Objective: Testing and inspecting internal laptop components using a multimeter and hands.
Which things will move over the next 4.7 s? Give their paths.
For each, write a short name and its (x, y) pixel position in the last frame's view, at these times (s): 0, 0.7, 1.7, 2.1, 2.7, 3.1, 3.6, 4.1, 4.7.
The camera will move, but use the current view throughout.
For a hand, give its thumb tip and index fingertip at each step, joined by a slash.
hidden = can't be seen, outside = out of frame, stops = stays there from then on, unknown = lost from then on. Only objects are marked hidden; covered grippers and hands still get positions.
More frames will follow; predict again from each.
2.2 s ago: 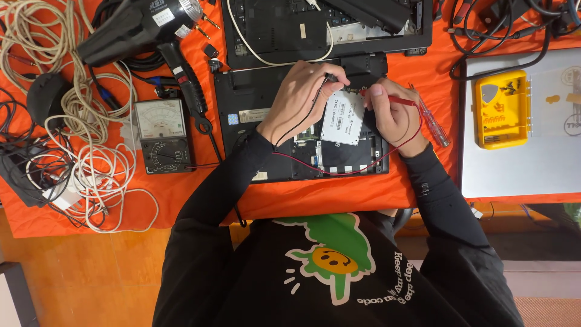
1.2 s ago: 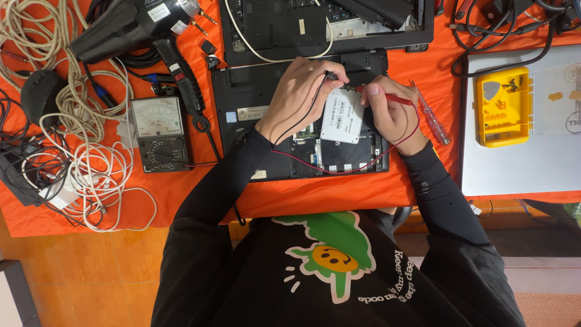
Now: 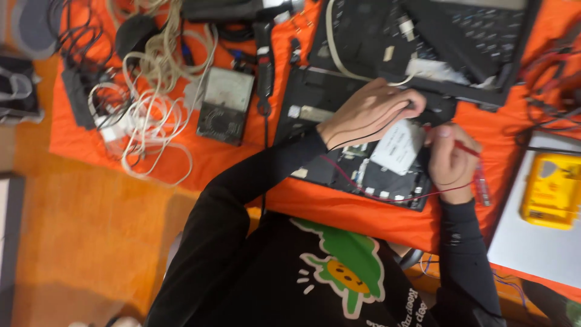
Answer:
red multimeter probe: (462, 146) (454, 146) (451, 147) stops
right hand: (446, 124)/(433, 142) (440, 127)/(427, 142) (438, 129)/(426, 144) stops

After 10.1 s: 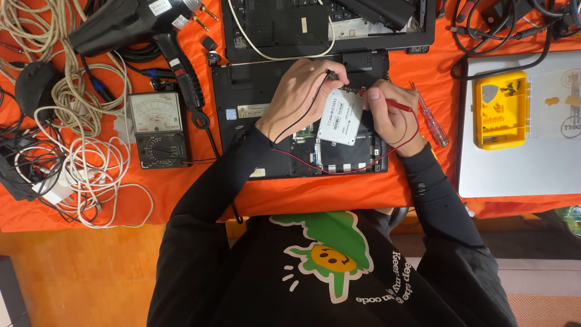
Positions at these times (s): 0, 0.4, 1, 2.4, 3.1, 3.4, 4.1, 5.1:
black multimeter probe: (332, 75) (334, 76) (331, 74) (335, 75) (335, 75) (333, 74) (333, 95) hidden
red multimeter probe: (393, 104) (392, 103) (393, 105) (389, 107) (391, 106) (395, 106) (396, 97) (28, 155)
left hand: (338, 81)/(339, 79) (339, 82)/(341, 79) (334, 81)/(336, 82) (339, 80)/(340, 80) (339, 81)/(341, 80) (340, 81)/(339, 80) (340, 89)/(342, 84) (45, 140)/(38, 137)
right hand: (374, 88)/(370, 105) (371, 88)/(368, 104) (371, 89)/(370, 106) (368, 91)/(367, 107) (369, 89)/(370, 106) (373, 90)/(374, 108) (374, 91)/(374, 91) (362, 111)/(355, 96)

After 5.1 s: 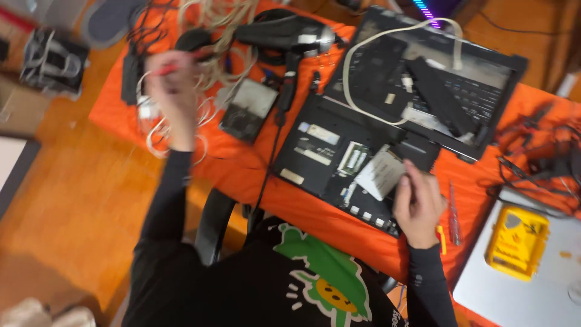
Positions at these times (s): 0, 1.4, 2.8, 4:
red multimeter probe: (172, 66) (190, 65) stops
left hand: (186, 65)/(184, 60) (364, 199)/(386, 142) (362, 181)/(381, 139) (361, 196)/(365, 159)
right hand: (410, 176)/(412, 161) (382, 200)/(418, 152) (387, 184)/(380, 173) (359, 197)/(393, 159)

